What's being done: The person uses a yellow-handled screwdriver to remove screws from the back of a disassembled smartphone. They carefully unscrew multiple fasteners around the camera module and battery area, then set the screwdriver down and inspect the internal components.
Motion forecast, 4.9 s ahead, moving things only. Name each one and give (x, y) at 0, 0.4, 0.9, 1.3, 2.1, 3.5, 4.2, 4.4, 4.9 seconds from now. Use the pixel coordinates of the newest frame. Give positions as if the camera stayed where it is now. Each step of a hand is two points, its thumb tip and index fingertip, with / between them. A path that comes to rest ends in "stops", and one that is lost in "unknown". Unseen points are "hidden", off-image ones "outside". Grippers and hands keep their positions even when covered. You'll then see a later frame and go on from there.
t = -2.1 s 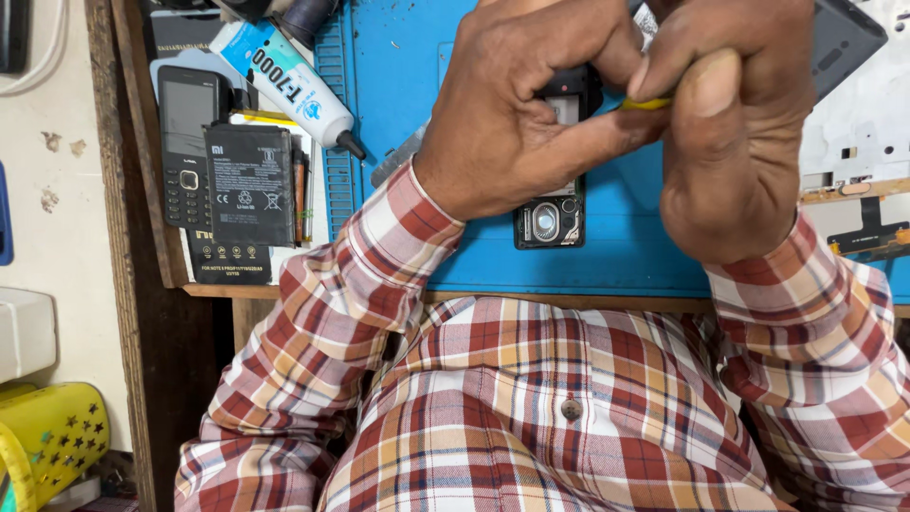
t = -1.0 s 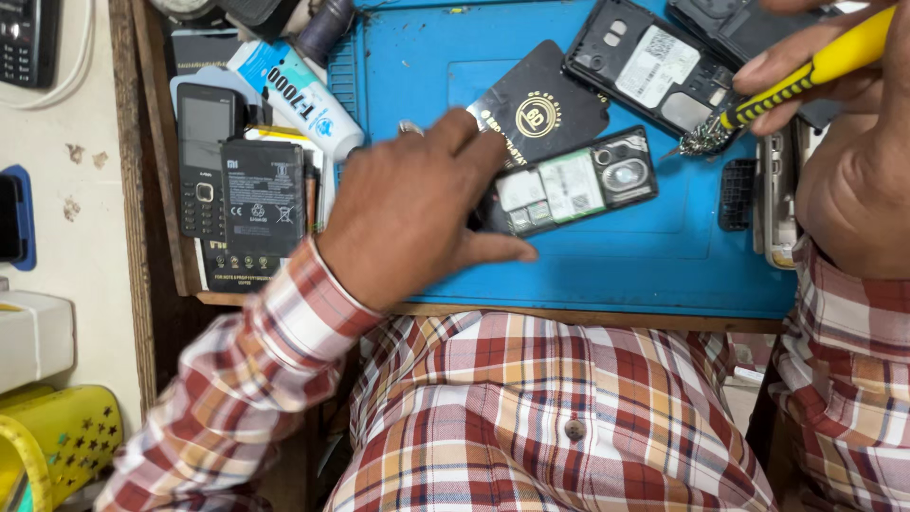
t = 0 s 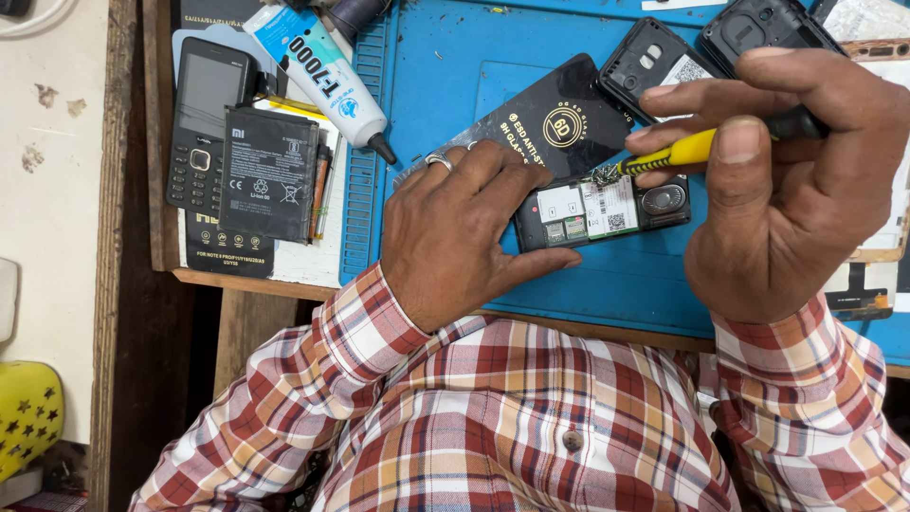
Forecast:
yellow and black screwdriver: (697, 148) (677, 148) (693, 127) (639, 111) (680, 117) (742, 141) (731, 126) (712, 137) (667, 121)
left hand: (571, 264)/(539, 177) (576, 264)/(539, 179) (574, 264)/(545, 178) (579, 263)/(544, 178) (583, 265)/(552, 181) (576, 259)/(558, 176) (575, 262)/(562, 175) (578, 259)/(561, 171) (615, 230)/(609, 150)
right hand: (738, 131)/(764, 81) (718, 127)/(733, 91) (682, 110)/(742, 48) (616, 136)/(648, 68) (663, 142)/(706, 87) (707, 152)/(788, 100) (700, 131)/(779, 75) (660, 137)/(733, 83) (602, 154)/(681, 95)

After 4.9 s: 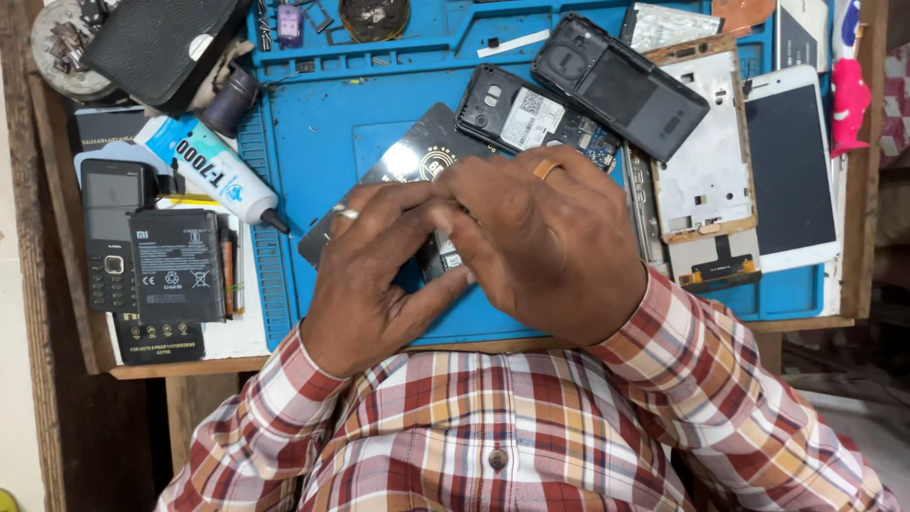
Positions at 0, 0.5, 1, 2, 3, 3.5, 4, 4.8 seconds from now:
yellow and black screwdriver: (463, 184) (411, 180) (353, 175) hidden (359, 320) (160, 253) (536, 236) (548, 157)
black phone with open back, white labels and SIM slots: (446, 253) (476, 268) (476, 268) (476, 268) (476, 268) (476, 268) (476, 268) (472, 248)
black 6D glass screen protector: (398, 178) (398, 178) (398, 178) (398, 178) (330, 234) (306, 233) stops
left hand: (477, 271)/(456, 202) (477, 231)/(480, 226) (346, 167)/(382, 156) (382, 262)/(363, 222) (390, 320)/(362, 302) (222, 280)/(215, 241) (552, 282)/(537, 211) (438, 289)/(430, 220)
right hand: (435, 213)/(457, 166) (449, 259)/(451, 181) (438, 327)/(422, 203) (470, 323)/(463, 218) (406, 341)/(372, 211) (493, 265)/(479, 165) (536, 242)/(540, 173) (539, 184)/(614, 106)

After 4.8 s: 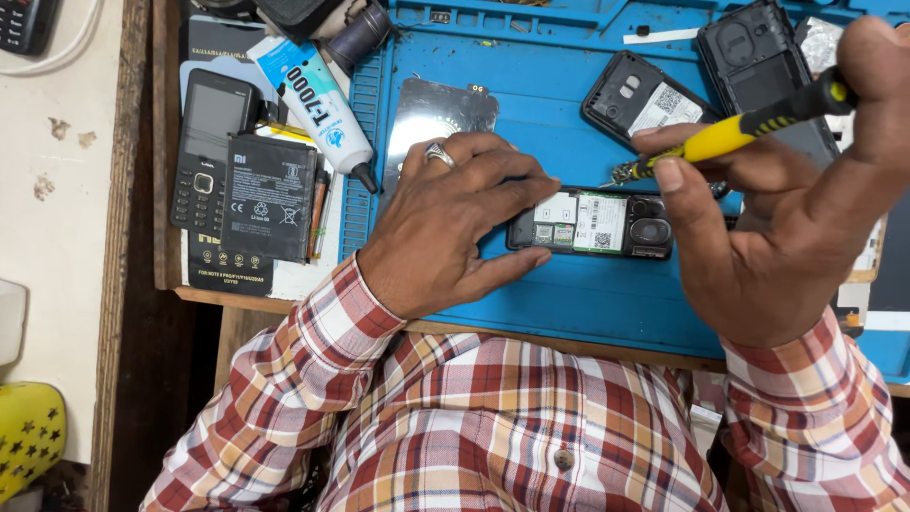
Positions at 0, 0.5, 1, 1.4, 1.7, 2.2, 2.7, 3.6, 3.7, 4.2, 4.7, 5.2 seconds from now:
yellow and black screwdriver: (718, 139) (671, 144) (628, 160) (634, 175) (627, 185) (637, 150) (689, 145) (657, 146) (657, 143) (644, 154) (647, 155) (665, 151)
left hand: (541, 259)/(549, 187) (539, 259)/(547, 187) (538, 260)/(544, 179) (605, 199)/(620, 145) (627, 223)/(641, 173) (651, 182)/(641, 133) (643, 180)/(649, 156) (633, 188)/(636, 152) (630, 187)/(641, 150) (643, 207)/(635, 149) (638, 193)/(638, 144) (660, 192)/(638, 157)
right hand: (684, 169)/(844, 89) (648, 173)/(765, 89) (605, 173)/(681, 102) (635, 204)/(699, 130) (682, 213)/(676, 155) (705, 121)/(669, 109) (786, 73)/(711, 143) (748, 104)/(638, 151) (766, 93)/(652, 142) (732, 110)/(629, 157) (738, 114)/(618, 149) (767, 95)/(626, 137)

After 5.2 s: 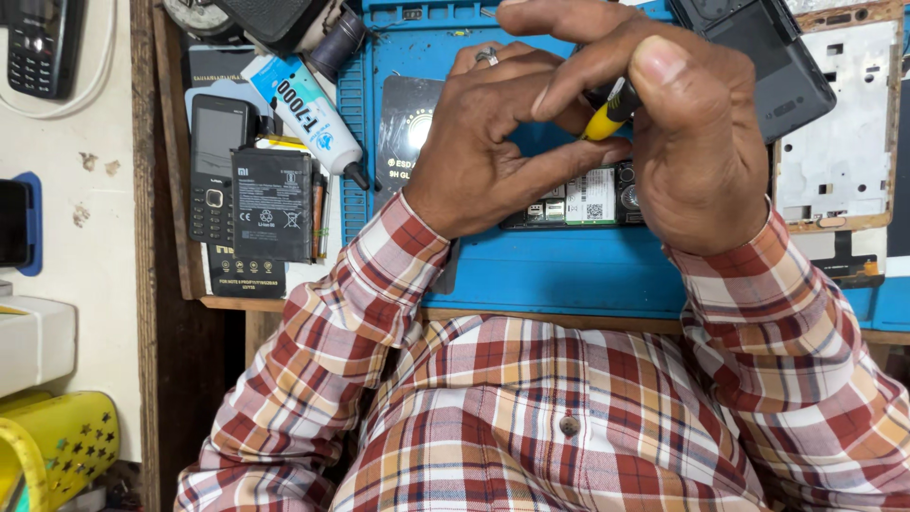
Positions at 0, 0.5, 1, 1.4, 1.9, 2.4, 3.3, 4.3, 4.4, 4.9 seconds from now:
left hand: (612, 166)/(588, 134) (608, 173)/(602, 140) (600, 173)/(605, 142) (602, 165)/(613, 122) (604, 180)/(603, 106) (603, 190)/(609, 108) (595, 176)/(611, 128) (599, 186)/(599, 126) (598, 169)/(615, 132) (614, 187)/(595, 141)
right hand: (667, 53)/(557, 114) (672, 58)/(559, 126) (665, 53)/(551, 121) (683, 35)/(558, 106) (683, 47)/(554, 113) (691, 45)/(556, 105) (697, 70)/(560, 50) (692, 81)/outside (706, 56)/outside (684, 78)/outside

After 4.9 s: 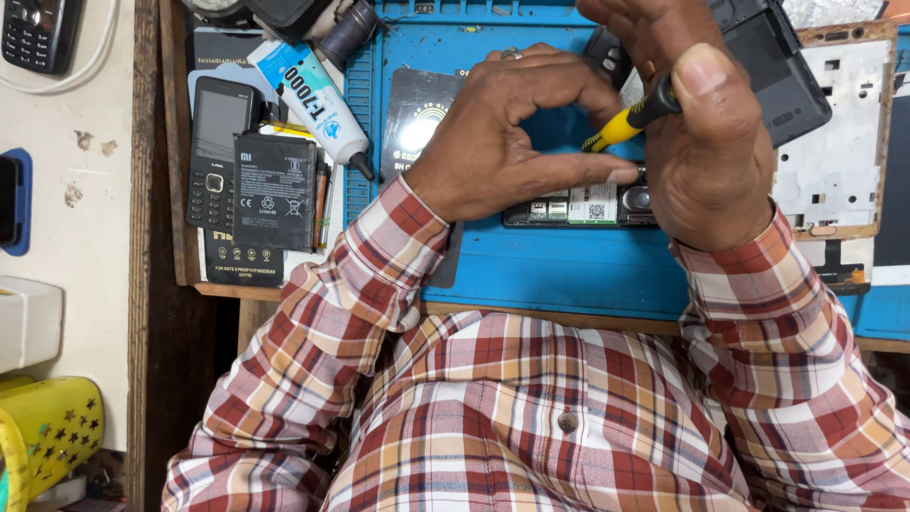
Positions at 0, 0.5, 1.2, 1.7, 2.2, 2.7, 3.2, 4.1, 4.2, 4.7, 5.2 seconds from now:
yellow and black screwdriver: (619, 129) (615, 133) (662, 105) (697, 166) (719, 172) (705, 169) (771, 165) (683, 200) (681, 203) (673, 211) (668, 219)
black phone with open back, white labels and SIM slots: (584, 198) (584, 198) (584, 198) (579, 198) (581, 200) (582, 202) (572, 201) (546, 189) (546, 188) (543, 181) (538, 192)
left hand: (626, 183)/(608, 137) (631, 177)/(576, 142) (603, 205)/(575, 138) (545, 248)/(531, 155) (546, 252)/(532, 170) (550, 261)/(531, 173) (536, 260)/(520, 181) (490, 227)/(479, 91) (494, 224)/(482, 95) (491, 197)/(482, 99) (471, 168)/(477, 115)
right hand: (707, 72)/outside (701, 79)/outside (769, 48)/(661, 85) (635, 163)/(635, 156) (654, 165)/(655, 159) (646, 170)/(644, 158) (709, 146)/(702, 127) (611, 224)/(626, 187) (608, 229)/(622, 193) (596, 233)/(616, 199) (590, 239)/(613, 205)

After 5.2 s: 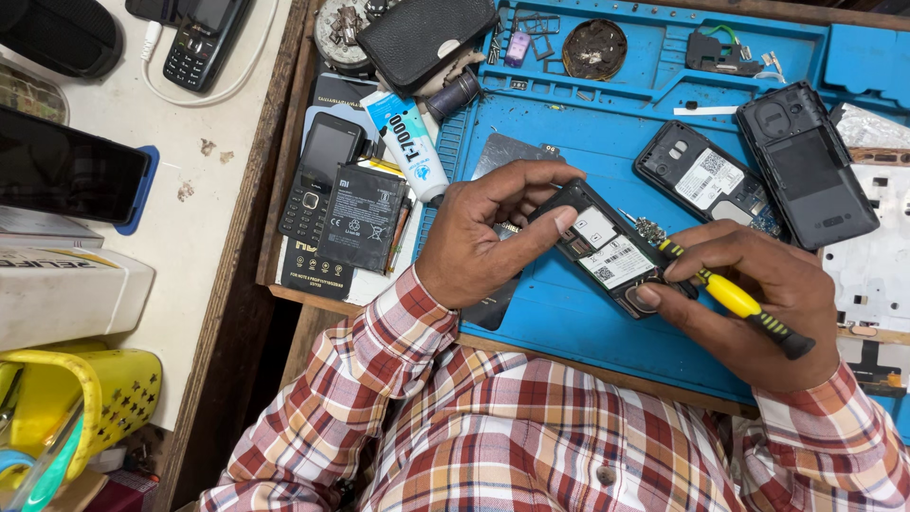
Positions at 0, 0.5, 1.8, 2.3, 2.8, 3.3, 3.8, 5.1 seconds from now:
yellow and black screwdriver: (729, 294) (743, 284) (753, 275) (760, 272) (764, 277) (773, 271) (819, 254) (637, 327)
black phone with open back, white labels and SIM slots: (603, 250) (614, 260) (621, 260) (626, 284) (629, 288) (638, 285) (664, 263) (605, 209)
left hand: (565, 220)/(576, 176) (613, 269)/(600, 166) (571, 205)/(595, 187) (600, 290)/(598, 245) (607, 294)/(597, 261) (605, 262)/(610, 250) (590, 274)/(616, 216) (564, 208)/(604, 166)
right hand: (651, 299)/(678, 273) (665, 291)/(690, 263) (682, 269)/(704, 251) (683, 270)/(703, 254) (685, 274)/(706, 258) (693, 266)/(715, 250) (731, 238)/(762, 239) (587, 307)/(622, 310)

